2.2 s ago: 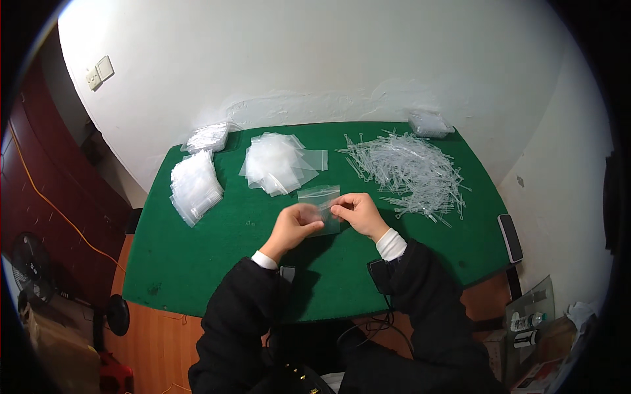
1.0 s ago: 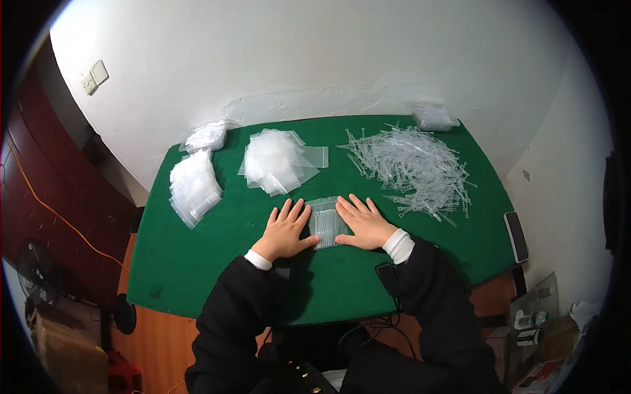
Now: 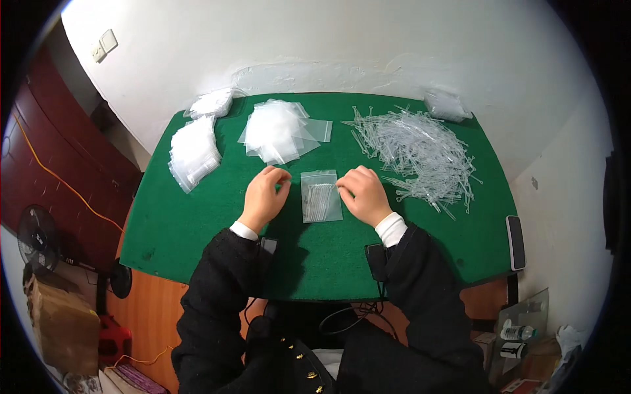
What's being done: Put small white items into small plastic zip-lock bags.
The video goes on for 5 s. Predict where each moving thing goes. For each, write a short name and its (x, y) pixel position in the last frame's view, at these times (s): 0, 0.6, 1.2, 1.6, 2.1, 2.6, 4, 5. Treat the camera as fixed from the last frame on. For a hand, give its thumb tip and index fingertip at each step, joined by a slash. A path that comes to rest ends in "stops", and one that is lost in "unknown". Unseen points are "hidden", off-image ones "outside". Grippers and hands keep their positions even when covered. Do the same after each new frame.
left hand: (287, 182)/(286, 178) (299, 191)/(300, 183) (298, 201)/(300, 190) (300, 200)/(300, 193) (299, 190)/(298, 182) (272, 141)/(271, 136) (213, 110)/(211, 108) (236, 108)/(232, 105)
right hand: (342, 191)/(343, 187) (345, 200)/(344, 182) (346, 203)/(343, 187) (343, 203)/(342, 185) (291, 263)/(274, 245) (272, 270)/(264, 252) (245, 304)/(249, 306) (270, 238)/(268, 243)

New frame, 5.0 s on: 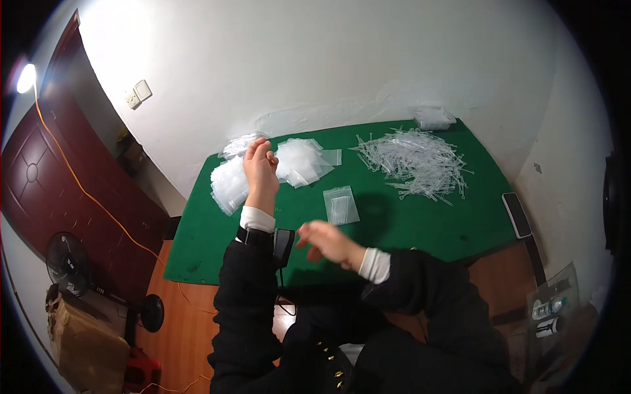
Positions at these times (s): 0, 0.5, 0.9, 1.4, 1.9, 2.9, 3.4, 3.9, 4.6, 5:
left hand: (266, 141)/(264, 139) (392, 237)/(387, 234) (433, 296)/(413, 292) (393, 232)/(392, 230) (395, 225)/(395, 230) (311, 194)/(321, 205) (317, 193)/(318, 197) (325, 205)/(321, 196) (325, 204)/(323, 192) (327, 204)/(325, 189)
right hand: (301, 229)/(299, 239) (403, 148)/(393, 155) (408, 144)/(405, 151) (408, 139)/(401, 145) (369, 138)/(372, 142) (362, 170)/(364, 171) (358, 201)/(361, 199) (355, 207)/(355, 199) (356, 200)/(358, 189) (356, 192)/(355, 191)

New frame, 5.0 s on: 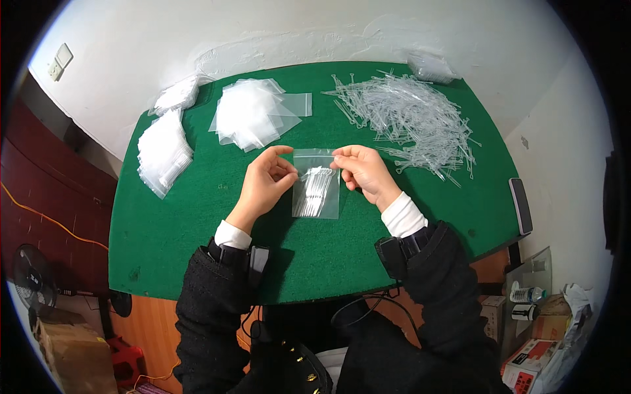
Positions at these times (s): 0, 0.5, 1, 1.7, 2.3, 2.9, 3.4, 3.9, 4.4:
clear zip-lock bag filled with small plastic sticks: (315, 183) (313, 187) (318, 186) (322, 175) (312, 176) (316, 200) (308, 203) (306, 208) (320, 196)
left hand: (294, 176)/(291, 153) (296, 180)/(293, 166) (296, 178)/(295, 165) (300, 171)/(303, 154) (299, 189)/(296, 190) (302, 185)/(300, 190) (298, 174)/(295, 181) (307, 180)/(304, 178) (296, 174)/(292, 173)
right hand: (336, 158)/(333, 156) (330, 164)/(330, 164) (332, 158)/(332, 157) (321, 169)/(315, 164) (332, 162)/(330, 164) (330, 164)/(329, 169) (322, 170)/(322, 176) (317, 176)/(320, 176) (334, 162)/(337, 163)

